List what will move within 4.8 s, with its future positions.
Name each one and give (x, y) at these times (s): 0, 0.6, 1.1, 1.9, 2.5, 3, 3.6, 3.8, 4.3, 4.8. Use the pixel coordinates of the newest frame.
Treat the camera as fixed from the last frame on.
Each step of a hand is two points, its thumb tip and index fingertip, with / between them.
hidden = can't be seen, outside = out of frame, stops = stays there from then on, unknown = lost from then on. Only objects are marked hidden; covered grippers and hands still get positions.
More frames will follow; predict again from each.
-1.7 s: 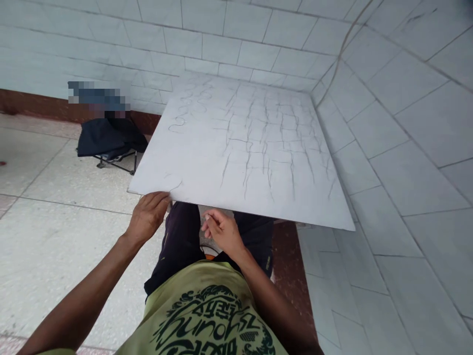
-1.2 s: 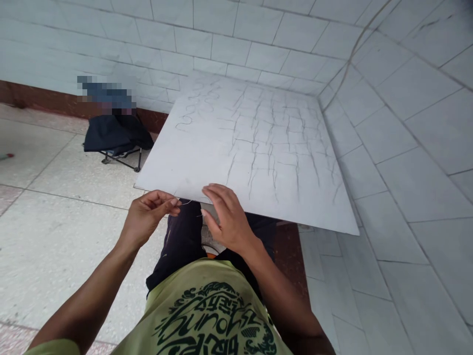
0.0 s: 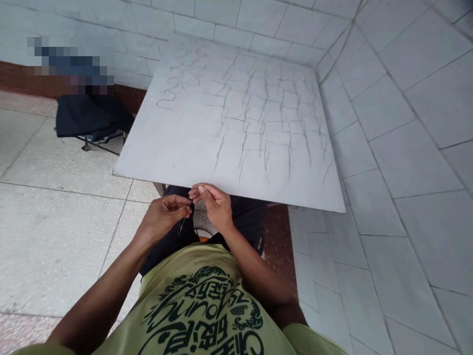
thin metal wire: (185, 212) (188, 201) (192, 197) (190, 198) (189, 193) (182, 191) (184, 193) (183, 192) (184, 185) (183, 188)
left hand: (193, 209)/(191, 203) (192, 202)/(194, 200) (188, 199)/(189, 194) (189, 189)/(188, 185) (186, 190)/(187, 187) (170, 194)/(172, 179) (176, 189)/(179, 186) (177, 189)/(180, 186) (176, 190)/(174, 176) (169, 203)/(176, 188)
right hand: (201, 187)/(192, 189) (204, 194)/(193, 194) (219, 188)/(204, 191) (210, 197)/(199, 187) (190, 212)/(178, 199) (197, 211)/(180, 199) (187, 201)/(183, 197) (187, 200)/(183, 192) (191, 196)/(188, 188) (194, 194)/(192, 186)

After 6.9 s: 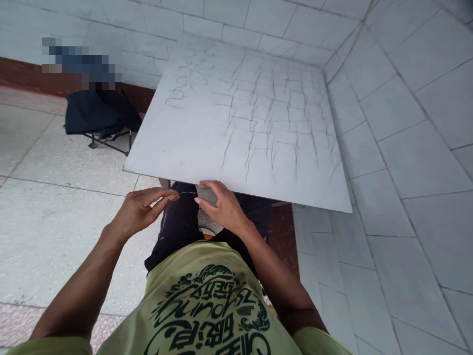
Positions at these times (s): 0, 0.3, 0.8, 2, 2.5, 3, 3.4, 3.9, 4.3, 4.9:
thin metal wire: (188, 193) (190, 195) (189, 189) (188, 191) (188, 198) (196, 190) (196, 192) (196, 193) (197, 195) (197, 197)
left hand: (170, 200)/(177, 197) (173, 201)/(178, 197) (178, 202)/(176, 174) (168, 185)/(177, 172) (171, 188)/(178, 174) (182, 196)/(193, 181) (182, 195)/(193, 184) (178, 187)/(187, 174) (179, 180)/(186, 169) (189, 184)/(200, 168)
right hand: (197, 199)/(197, 185) (201, 195)/(195, 194) (206, 190)/(203, 194) (198, 207)/(195, 201) (195, 218)/(199, 210) (202, 206)/(195, 185) (197, 201)/(195, 186) (208, 195)/(196, 199) (203, 208)/(195, 212) (205, 210)/(201, 216)

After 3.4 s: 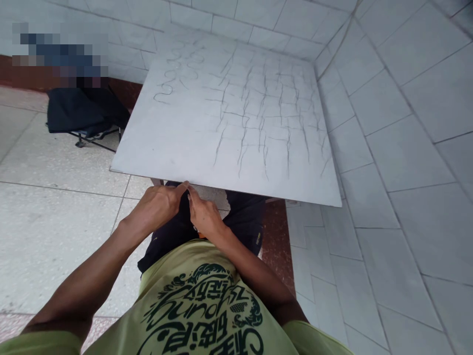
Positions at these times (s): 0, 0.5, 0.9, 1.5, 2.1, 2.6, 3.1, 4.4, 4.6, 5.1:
thin metal wire: (188, 191) (188, 193) (189, 195) (189, 197) (200, 198) (197, 187) (201, 179) (203, 159) (201, 160) hidden
left hand: (174, 195)/(185, 184) (169, 187)/(178, 173) (170, 180)/(177, 168) (180, 184)/(191, 167) (197, 195)/(199, 189) (202, 185)/(202, 184) (202, 167)/(200, 169) (211, 176)/(205, 174) (213, 174)/(207, 173) (233, 174)/(224, 160)
right hand: (189, 201)/(188, 185) (200, 195)/(189, 198) (195, 208)/(187, 212) (197, 210)/(194, 216) (205, 203)/(196, 211) (199, 202)/(195, 213) (201, 190)/(194, 195) (207, 200)/(201, 207) (209, 200)/(205, 200) (270, 185)/(260, 187)

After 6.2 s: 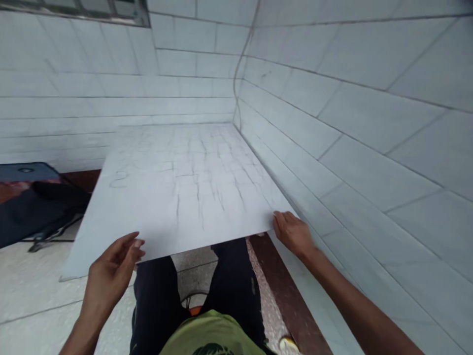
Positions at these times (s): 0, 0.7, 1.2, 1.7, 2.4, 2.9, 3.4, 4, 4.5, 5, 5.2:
bunch of curved wires: (132, 158) (132, 158) (145, 148) (143, 156) (135, 190) (134, 211) (136, 206) stops
thin bent wire: hidden hidden hidden hidden hidden hidden (104, 165) (111, 171) (121, 179) (153, 215) (159, 225)
left hand: (142, 242)/(139, 233) (141, 150)/(138, 146) (149, 141)/(147, 136) (147, 152)/(144, 152) (136, 193)/(141, 185) (139, 208)/(140, 200) (117, 168)/(109, 162) unknown
right hand: (275, 218)/(274, 218) (263, 221)/(262, 220) unknown

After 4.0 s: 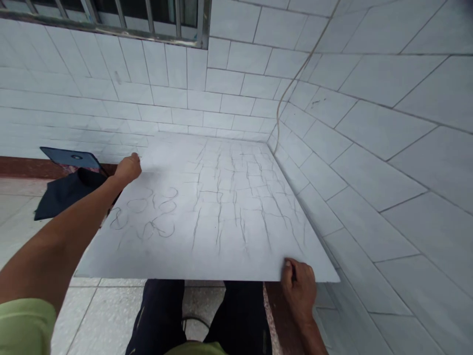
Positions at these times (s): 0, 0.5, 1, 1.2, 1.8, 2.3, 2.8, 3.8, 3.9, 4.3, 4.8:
thin bent wire: (146, 175) (155, 190) (179, 237) (181, 250) (172, 259) (175, 260) (177, 260) (180, 259) (179, 259) (167, 260) (163, 262)
right hand: (288, 266)/(285, 263) (229, 269)/(221, 255) (197, 235)/(198, 226) (196, 235)/(195, 227) (200, 244)/(187, 234) (192, 252)/(181, 243) (189, 256)/(182, 251) (182, 261)/(181, 253) (179, 263)/(180, 249) (177, 276)/(181, 279) (168, 270)/(181, 276)

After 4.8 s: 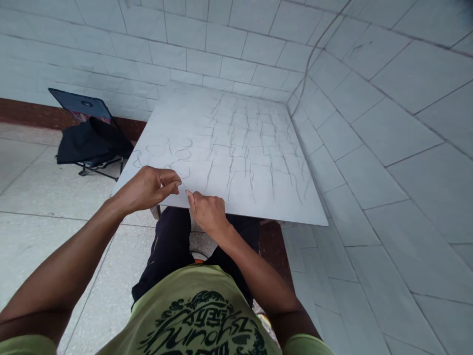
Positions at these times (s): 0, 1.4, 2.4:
thin bent wire: (183, 187) (169, 174) hidden
left hand: (179, 186)/(179, 192) (164, 172)/(167, 176) (126, 140)/(137, 147)
right hand: (187, 195)/(195, 204) (188, 214)/(187, 201) (199, 182)/(196, 190)

